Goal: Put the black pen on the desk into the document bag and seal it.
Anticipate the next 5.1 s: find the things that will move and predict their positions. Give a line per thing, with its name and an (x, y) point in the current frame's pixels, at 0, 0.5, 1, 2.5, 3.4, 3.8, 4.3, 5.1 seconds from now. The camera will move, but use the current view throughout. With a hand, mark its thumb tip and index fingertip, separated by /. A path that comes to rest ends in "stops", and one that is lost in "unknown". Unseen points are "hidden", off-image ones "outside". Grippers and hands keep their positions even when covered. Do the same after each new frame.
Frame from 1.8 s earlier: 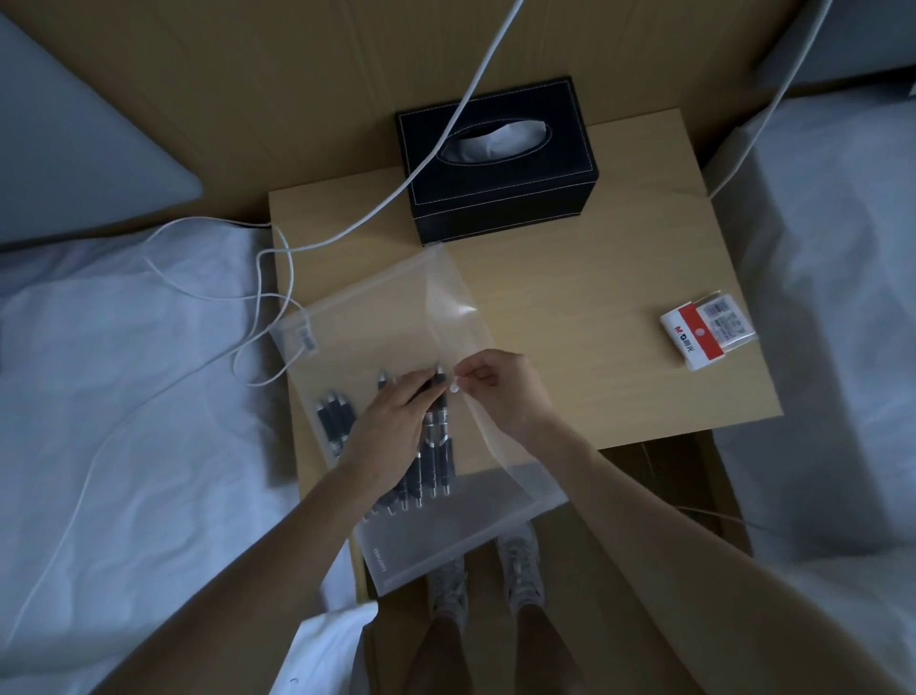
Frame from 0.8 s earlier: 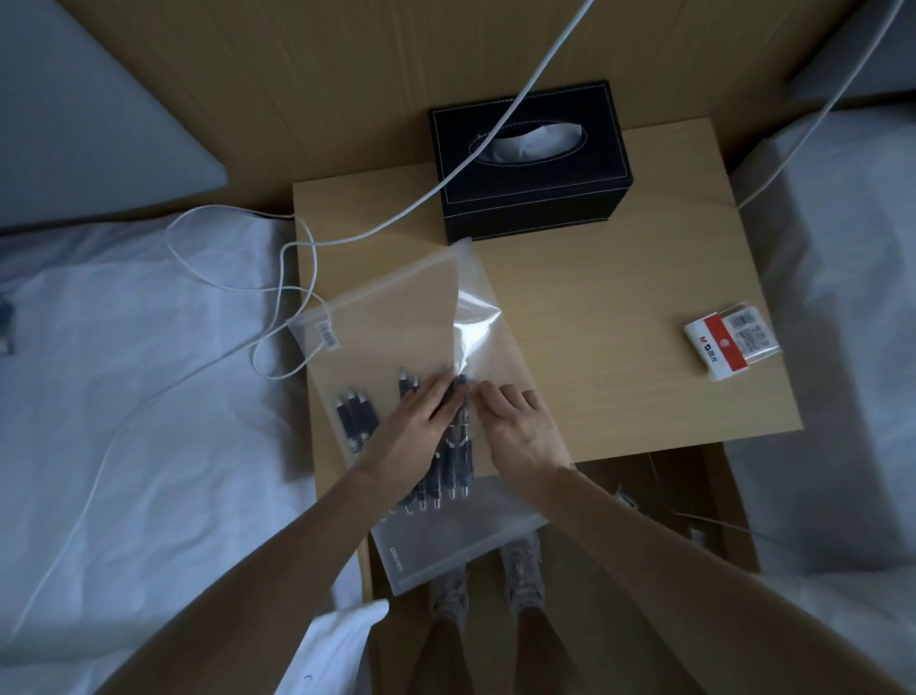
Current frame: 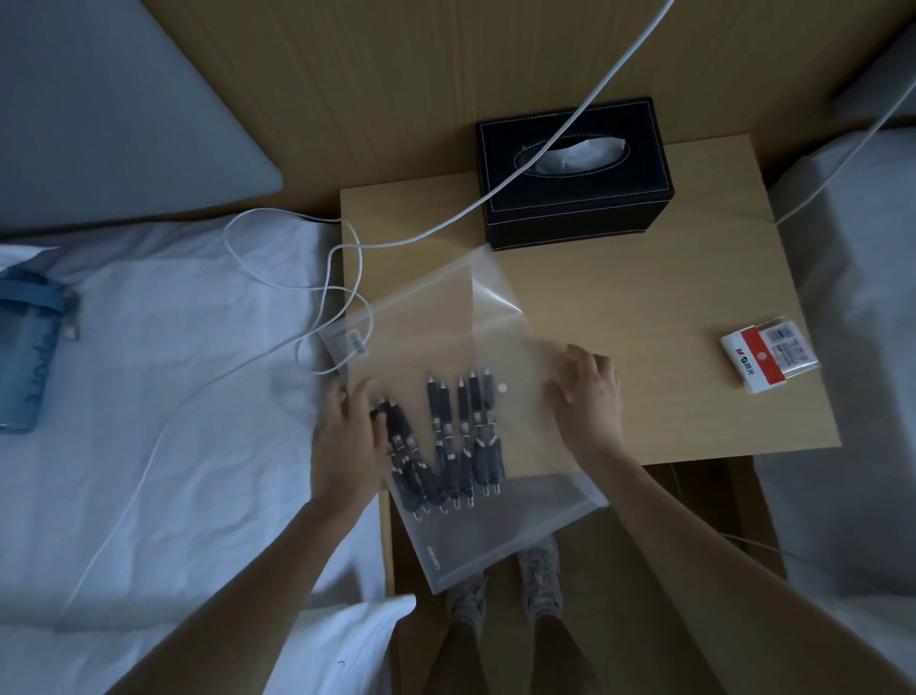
clear document bag with black pens: (461, 418) (459, 423) (415, 371) hidden hidden hidden hidden hidden
left hand: (378, 414)/(373, 386) (380, 445)/(346, 407) (309, 418)/(318, 397) unknown
right hand: (559, 385)/(567, 349) (534, 375)/(532, 379) (550, 369)/(549, 365) unknown

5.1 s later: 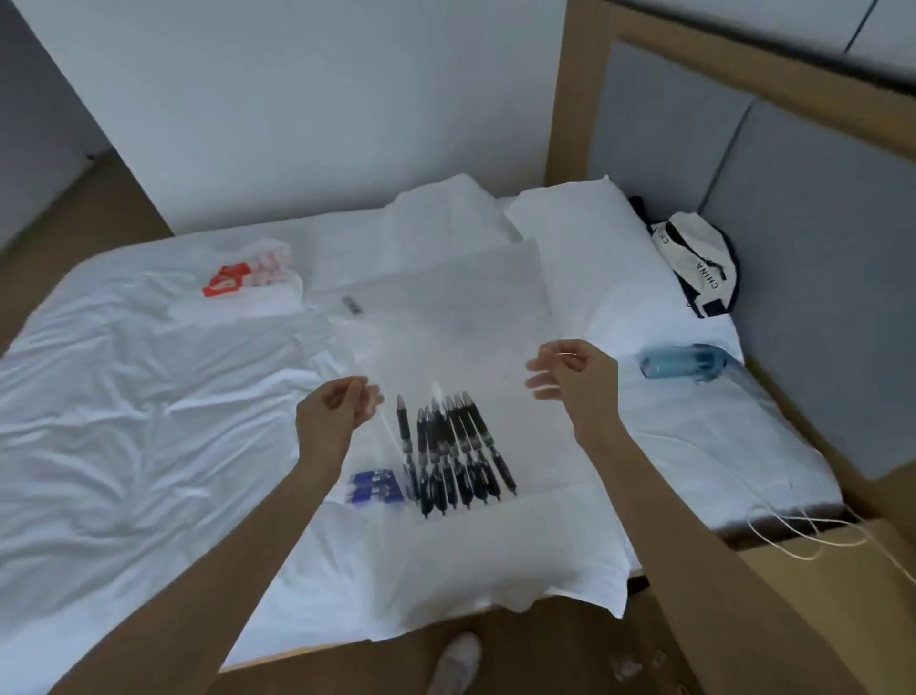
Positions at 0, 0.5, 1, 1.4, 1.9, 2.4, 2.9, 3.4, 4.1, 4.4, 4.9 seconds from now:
clear document bag with black pens: (455, 387) (450, 457) (407, 497) (408, 517) (406, 499) (402, 494) (400, 496) (412, 461) (423, 467) (434, 473) (445, 456)
left hand: (359, 384)/(367, 383) (372, 456)/(379, 457) (344, 473)/(344, 472) (357, 482)/(352, 485) (363, 424)/(363, 410) (337, 435)/(339, 443) (335, 442)/(336, 447) (339, 452)/(337, 466) (355, 446)/(355, 465) (362, 450)/(352, 463) (420, 438)/(400, 397)
right hand: (542, 354)/(540, 353) (504, 408)/(501, 410) (462, 464)/(459, 464) (452, 446)/(451, 443) (434, 429)/(433, 425) (464, 471)/(467, 469) (467, 484)/(470, 484) (469, 398)/(474, 399) (484, 425)/(507, 422) (485, 434)/(510, 426) (538, 453)/(565, 438)

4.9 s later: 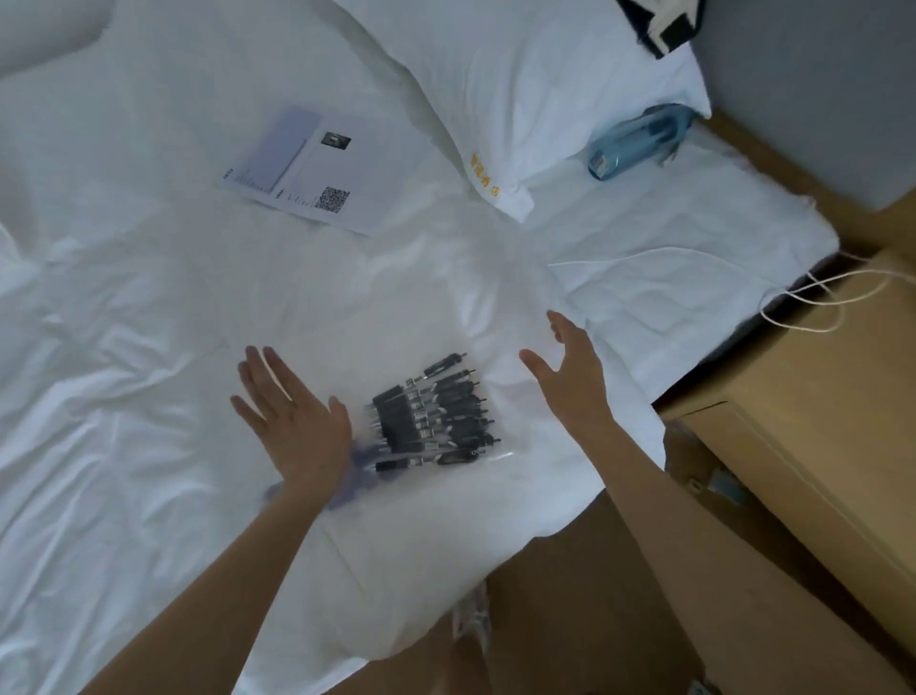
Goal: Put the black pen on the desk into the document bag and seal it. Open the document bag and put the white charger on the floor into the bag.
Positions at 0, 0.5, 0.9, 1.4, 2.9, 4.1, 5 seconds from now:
clear snap-button document bag: hidden hidden outside outside hidden outside (628, 592)
left hand: (334, 402)/(266, 357) (710, 520)/(694, 455) outside outside outside (630, 640)/(641, 588) (547, 566)/(557, 555)
right hand: (522, 349)/(550, 310) (886, 598)/outside outside outside unknown

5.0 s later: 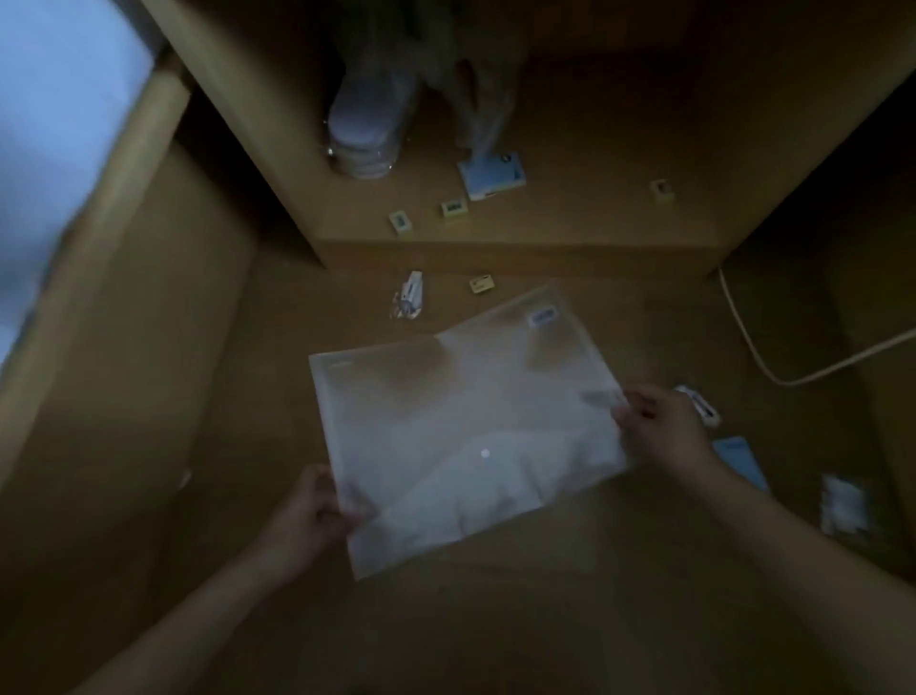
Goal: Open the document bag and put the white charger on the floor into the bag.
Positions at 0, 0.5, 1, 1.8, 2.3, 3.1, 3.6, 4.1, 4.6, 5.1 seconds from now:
clear snap-button document bag: (469, 423) (467, 434) (478, 421) (476, 426) (466, 468) (512, 516) (539, 504) (552, 505) (547, 500) (537, 529)
left hand: (352, 528)/(343, 493) (363, 444)/(364, 403) (456, 429)/(476, 387) (451, 424)/(476, 391) (498, 485)/(467, 418) (502, 505)/(533, 508) (539, 467)/(552, 453) (536, 475)/(529, 469) (516, 451)/(515, 444) (536, 486)/(552, 475)
right hand: (615, 411)/(605, 400) (568, 413)/(571, 378) (479, 433)/(477, 387) (485, 432)/(483, 433) (556, 488)/(540, 493) (654, 508)/(652, 514) (640, 487)/(639, 448) (648, 470)/(643, 434) (653, 471)/(652, 437) (771, 472)/(786, 446)

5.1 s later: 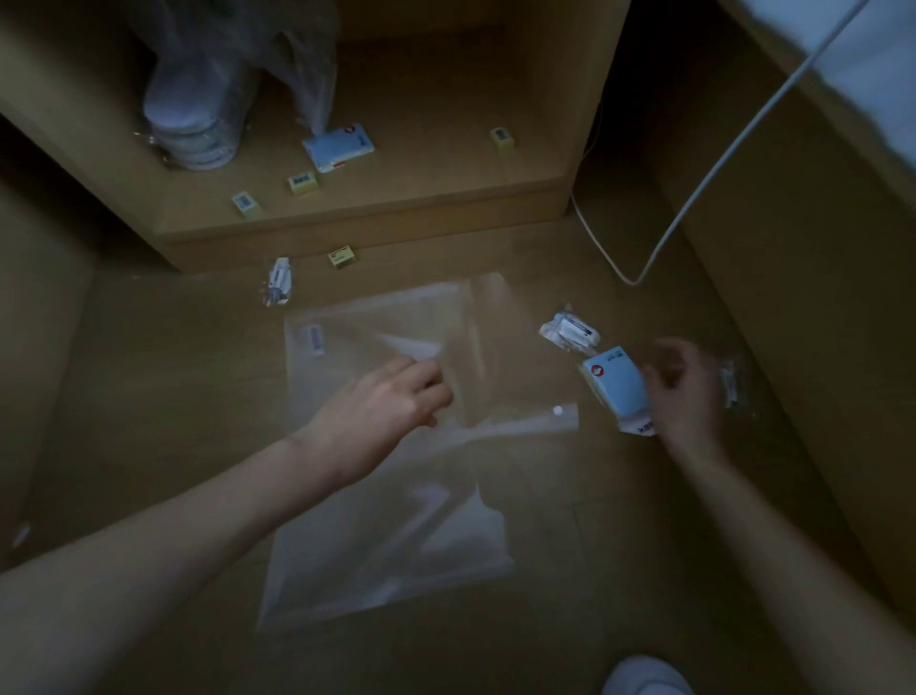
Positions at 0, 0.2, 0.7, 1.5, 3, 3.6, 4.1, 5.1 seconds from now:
clear snap-button document bag: (401, 451) (400, 453) (410, 452) (398, 453) (393, 438) (340, 453) (203, 498) (205, 510)
white charger in plastic wrapper: (730, 383) (710, 377) (696, 377) (430, 496) (429, 480) (374, 483) (246, 499) (254, 506)
white charger in plastic wrapper: (570, 331) (570, 331) (570, 331) (570, 331) (452, 426) (385, 447) (254, 467) (258, 470)
white charger in plastic wrapper: (278, 281) (278, 281) (278, 281) (278, 281) (278, 281) (278, 281) (278, 281) (276, 383)
left hand: (420, 427)/(429, 408) (435, 421)/(430, 414) (450, 420)/(445, 411) (439, 421)/(431, 410) (438, 406)/(431, 394) (371, 407)/(366, 400) (225, 426)/(216, 412) (245, 428)/(240, 419)
right hand: (646, 368)/(654, 340) (696, 389)/(714, 361) (699, 391)/(711, 365) (454, 452)/(436, 439) (462, 421)/(447, 403) (466, 343)/(461, 332) (327, 288)/(324, 274) (301, 394)/(278, 373)

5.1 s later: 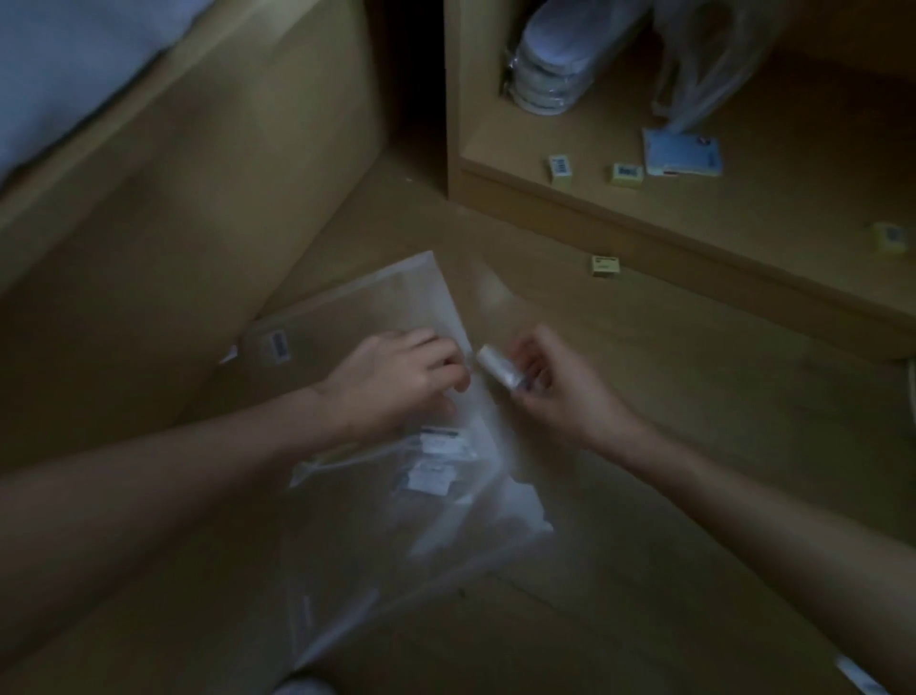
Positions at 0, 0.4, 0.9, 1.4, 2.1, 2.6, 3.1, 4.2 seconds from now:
clear snap-button document bag: (386, 451) (392, 444) (513, 382) outside hidden hidden hidden hidden
white charger in plastic wrapper: (429, 479) (443, 485) (556, 436) hidden hidden hidden hidden hidden
white charger in plastic wrapper: (442, 441) (457, 460) (594, 416) hidden hidden hidden hidden hidden
white charger in plastic wrapper: (501, 368) (425, 530) (532, 473) hidden hidden hidden hidden hidden
left hand: (458, 399)/(453, 383) (467, 401)/(456, 382) (563, 335)/(554, 327) unknown
right hand: (513, 392)/(511, 363) (530, 457)/(503, 427) (699, 376)/(681, 343) outside unknown

